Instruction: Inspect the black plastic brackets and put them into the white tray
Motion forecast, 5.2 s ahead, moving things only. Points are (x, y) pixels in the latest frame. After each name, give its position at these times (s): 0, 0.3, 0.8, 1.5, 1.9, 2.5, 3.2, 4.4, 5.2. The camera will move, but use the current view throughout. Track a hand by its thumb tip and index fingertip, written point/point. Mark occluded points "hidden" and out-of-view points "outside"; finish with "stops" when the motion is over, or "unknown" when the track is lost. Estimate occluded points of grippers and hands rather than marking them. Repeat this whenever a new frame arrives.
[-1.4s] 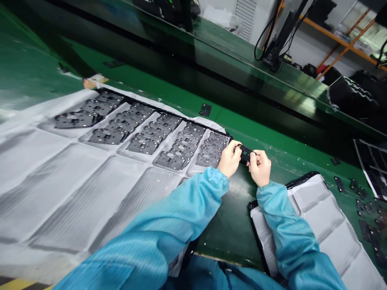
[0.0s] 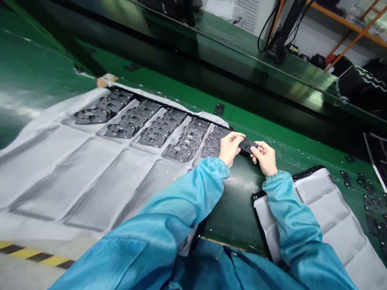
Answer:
black plastic bracket: (248, 146) (247, 142) (209, 159) hidden hidden hidden hidden hidden hidden
black plastic bracket: (220, 109) (220, 109) (220, 109) (253, 124) (257, 146) (257, 148) (257, 147) (255, 144) (259, 147)
left hand: (244, 138)/(246, 138) (237, 131)/(239, 129) (209, 156)/(207, 152) (260, 129)/(257, 127) (262, 150)/(258, 153) (263, 150)/(260, 153) (262, 149)/(260, 153) (258, 145)/(257, 147) (261, 147)/(258, 149)
right hand: (253, 147)/(253, 145) (258, 144)/(254, 148) (254, 145)/(251, 149) (267, 142)/(263, 143) (264, 143)/(261, 142) (264, 143)/(262, 142) (263, 143)/(262, 142) (262, 144)/(262, 146) (264, 145)/(264, 147)

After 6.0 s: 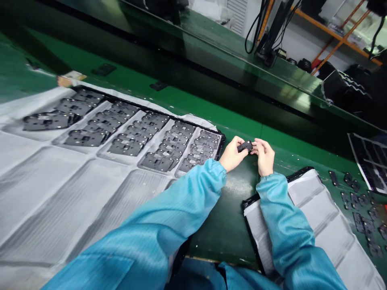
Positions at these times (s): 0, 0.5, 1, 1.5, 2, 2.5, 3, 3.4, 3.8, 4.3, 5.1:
black plastic bracket: (246, 147) (247, 149) (250, 149) (248, 148) (247, 148) (247, 146) (248, 147) (245, 147) (246, 134) (189, 170) (195, 170)
black plastic bracket: (159, 85) (159, 85) (159, 85) (159, 85) (159, 85) (159, 85) (159, 85) (159, 85) (159, 85) (159, 85) (202, 96)
left hand: (248, 150)/(245, 146) (253, 154)/(247, 153) (254, 151)/(251, 148) (244, 142)/(248, 142) (241, 143)/(246, 143) (242, 144)/(247, 140) (243, 140)/(246, 140) (239, 141)/(243, 141) (237, 127)/(239, 122) (187, 168)/(189, 164) (208, 107)/(202, 100)
right hand: (258, 144)/(257, 140) (256, 147)/(252, 144) (259, 145)/(258, 145) (255, 146)/(254, 146) (249, 148)/(247, 146) (250, 146)/(249, 145) (251, 146)/(249, 145) (247, 147)/(246, 146) (249, 146)/(247, 146) (244, 149)/(242, 149) (243, 150)/(241, 152)

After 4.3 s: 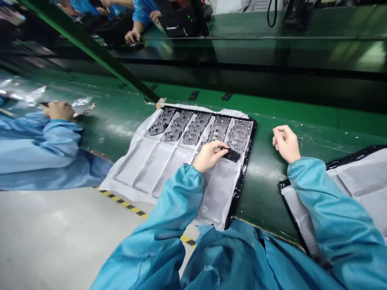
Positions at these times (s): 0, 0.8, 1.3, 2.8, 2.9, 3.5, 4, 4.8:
black plastic bracket: (227, 96) (232, 93) (284, 133) (282, 134) (282, 134) (281, 132) (286, 135) (277, 127)
left hand: (228, 152)/(229, 150) (240, 99)/(233, 95) (289, 140)/(286, 139) (285, 139)/(281, 142) (285, 139)/(281, 142) (282, 137)/(280, 137) (283, 139)/(281, 140) (286, 133)/(279, 130)
right hand: (276, 131)/(275, 132) (275, 133)/(274, 136) (293, 128)/(289, 127) (288, 134)/(284, 135) (288, 133)/(284, 135) (294, 130)/(289, 130) (288, 133)/(287, 136) (286, 130)/(285, 128)

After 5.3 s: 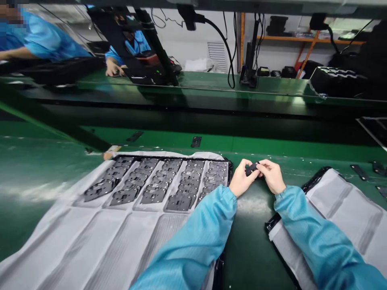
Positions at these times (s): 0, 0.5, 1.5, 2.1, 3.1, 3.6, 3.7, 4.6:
black plastic bracket: (252, 168) (255, 171) (246, 167) (251, 164) (246, 168) (249, 169) (248, 169) (193, 175)
left hand: (259, 171)/(252, 169) (261, 175)/(255, 171) (242, 160)/(245, 161) (244, 162)/(245, 155) (243, 161)/(245, 160) (246, 160)/(245, 160) (241, 155)/(242, 158) (186, 170)/(188, 165)

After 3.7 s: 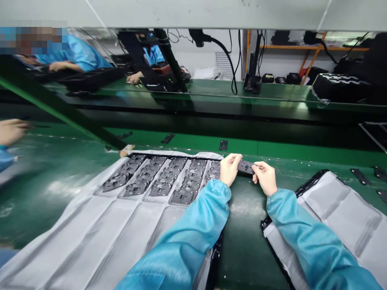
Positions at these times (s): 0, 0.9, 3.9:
black plastic bracket: (246, 168) (195, 170) (93, 209)
black plastic bracket: (224, 145) (224, 145) (246, 166)
left hand: (240, 155)/(241, 158) (190, 166)/(191, 162) (242, 163)/(242, 161)
right hand: (252, 165)/(253, 166) (254, 164)/(250, 165) (246, 160)/(248, 159)

